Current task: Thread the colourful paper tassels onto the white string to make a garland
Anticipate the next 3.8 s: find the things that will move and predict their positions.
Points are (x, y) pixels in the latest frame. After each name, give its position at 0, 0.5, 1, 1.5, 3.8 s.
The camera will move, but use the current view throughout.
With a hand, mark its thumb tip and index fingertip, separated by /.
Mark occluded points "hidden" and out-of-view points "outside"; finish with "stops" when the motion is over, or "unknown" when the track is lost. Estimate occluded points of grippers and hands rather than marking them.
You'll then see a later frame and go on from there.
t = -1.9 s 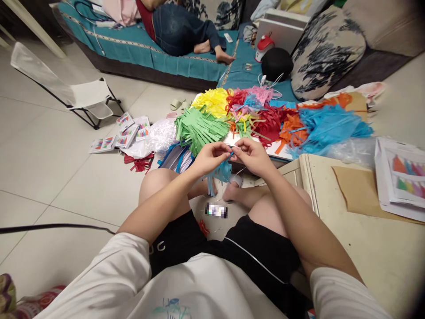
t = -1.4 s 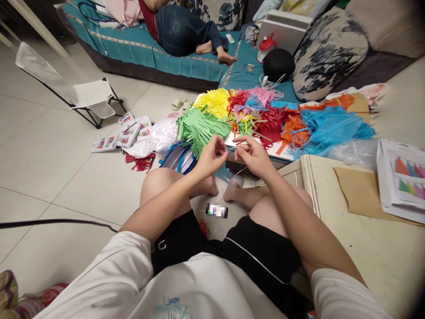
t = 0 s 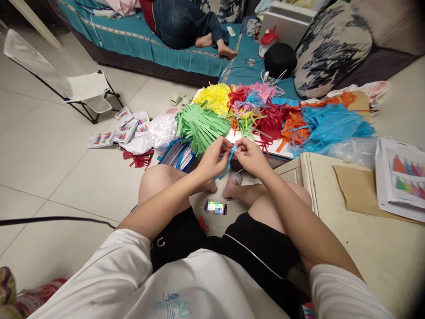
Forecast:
white string: (239, 171) (238, 168) (227, 150) (221, 146) (228, 161)
blue paper tassel: (229, 159) (225, 174) (218, 169) (212, 165) hidden
left hand: (231, 154)/(230, 149) (229, 151)/(234, 154) (218, 132)/(209, 132) (204, 129)/(195, 127) (96, 32)/(213, 51)
right hand: (233, 153)/(234, 149) (233, 157)/(235, 151) (227, 155)/(231, 151) (223, 151)/(228, 151) (201, 187)/(199, 186)

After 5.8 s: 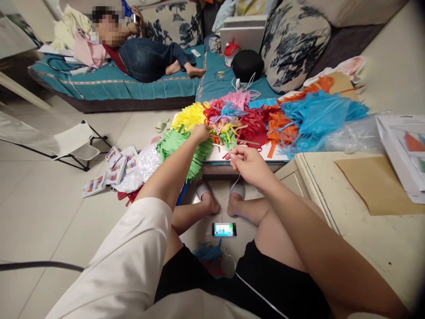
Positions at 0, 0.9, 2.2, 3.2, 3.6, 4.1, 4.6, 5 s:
white string: (237, 179) (235, 176) (218, 194) (217, 197) (218, 195) (218, 198) (215, 198) (217, 195)
red paper tassel: (213, 113) (182, 178) (196, 206) (191, 208) (207, 215) (197, 209) (192, 210) (194, 207)
left hand: (208, 136)/(210, 130) (177, 146)/(172, 129) (209, 178)/(207, 171) (211, 181)/(202, 171) (212, 183)/(205, 169) (212, 171)/(202, 167) (206, 173)/(209, 170) (209, 172)/(208, 171)
right hand: (229, 156)/(229, 161) (234, 135)/(239, 143) (199, 173)/(212, 168) (199, 178)/(213, 174) (202, 176)/(215, 173) (200, 175)/(207, 173) (199, 175)/(209, 173) (199, 177)/(211, 171)

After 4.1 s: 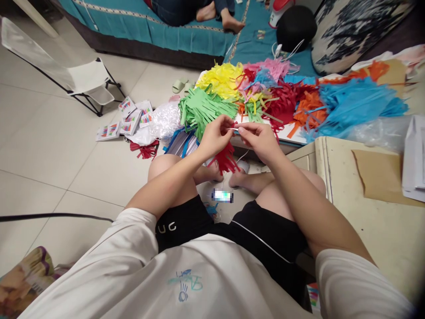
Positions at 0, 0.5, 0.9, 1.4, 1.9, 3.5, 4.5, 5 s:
white string: (243, 155) (240, 154) (239, 155) (242, 156) (241, 155) (231, 135) (246, 123) (265, 135)
red paper tassel: (226, 158) (219, 160) (220, 158) (224, 159) (228, 155) (212, 154) (203, 194) (204, 204)
left hand: (241, 131)/(233, 126) (233, 134)/(236, 132) (237, 134)/(235, 132) (243, 135)/(241, 132) (245, 134)/(245, 132) (216, 97)/(215, 101) unknown
right hand: (236, 128)/(236, 132) (234, 129)/(238, 132) (230, 133)/(240, 132) (235, 135)/(241, 134) (237, 134)/(243, 131) (225, 141)/(235, 142) (215, 192)/(217, 191) (206, 206)/(205, 206)

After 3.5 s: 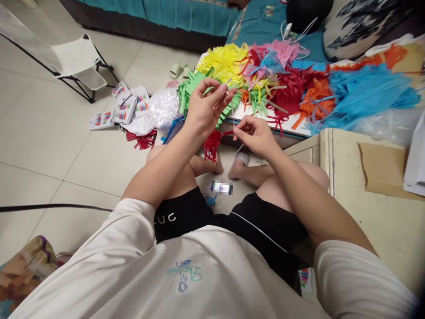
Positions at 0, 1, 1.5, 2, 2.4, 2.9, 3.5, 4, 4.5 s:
white string: (234, 124) (250, 111) (269, 126) (227, 115) (237, 144) (249, 140) (258, 132) (256, 129) (251, 128)
red paper tassel: (213, 144) (204, 186) (204, 195) (207, 200) (209, 204) stops
right hand: (228, 130)/(238, 132) (215, 184)/(217, 183) (206, 198)/(205, 198) (214, 167)/(206, 160) (243, 112)/(243, 122) (270, 93)/(263, 112) (303, 89)/(295, 106) (310, 88)/(297, 109) (354, 70)/(323, 97)

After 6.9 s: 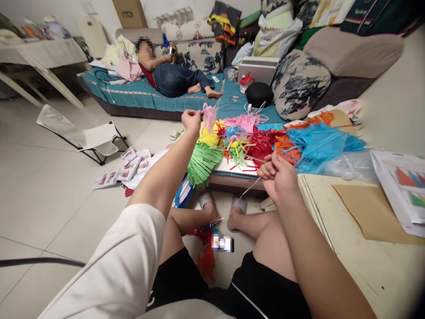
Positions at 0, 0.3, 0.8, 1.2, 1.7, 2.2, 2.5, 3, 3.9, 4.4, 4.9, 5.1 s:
white string: (248, 190) (248, 192) (236, 199) (230, 208) (233, 208) (236, 206) (236, 206) (235, 207) (235, 205) (236, 207) (232, 207) (229, 209)
pink paper tassel: (209, 116) (187, 105) (218, 215) (219, 223) (218, 219) (224, 223) (216, 218) (205, 217) (207, 215) (211, 215) (208, 210) (210, 213)
left hand: (197, 111)/(196, 113) (166, 113)/(164, 117) (219, 181)/(215, 177) (222, 191)/(228, 173) (221, 199)/(229, 167) (228, 196)/(230, 168) (224, 194)/(230, 173) (224, 186)/(224, 186) (223, 185)/(220, 185) (225, 190)/(225, 187) (225, 186)/(228, 181) (223, 184)/(224, 183)
right hand: (271, 149)/(268, 162) (264, 154)/(262, 162) (238, 166)/(237, 173) (215, 185)/(221, 188) (218, 185)/(221, 185) (219, 187)/(224, 189) (222, 185)/(225, 189) (222, 181)/(226, 184) (221, 182)/(223, 181) (226, 183)/(227, 182) (223, 185)/(228, 183) (222, 185)/(227, 184)

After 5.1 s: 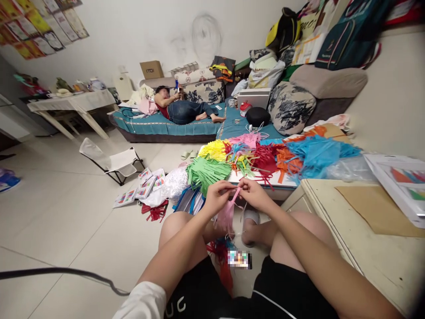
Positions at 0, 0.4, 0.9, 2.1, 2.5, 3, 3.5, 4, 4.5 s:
white string: (243, 211) (243, 209) (230, 186) (230, 190) (247, 180) (259, 184) (250, 190) (231, 204) (233, 196)
pink paper tassel: (226, 215) (226, 216) (227, 211) (213, 235) (213, 258) (221, 277) hidden hidden hidden
left hand: (235, 189)/(236, 188) (238, 186)/(234, 185) (221, 175)/(211, 176) (237, 120)/(230, 118) unknown
right hand: (235, 190)/(239, 190) (232, 188)/(238, 188) (234, 192)/(236, 189) (219, 228)/(224, 224) (225, 249)/(222, 249) (206, 274)/(209, 270) (216, 237)/(211, 231) (225, 163)/(222, 179) (230, 159)/(233, 173)

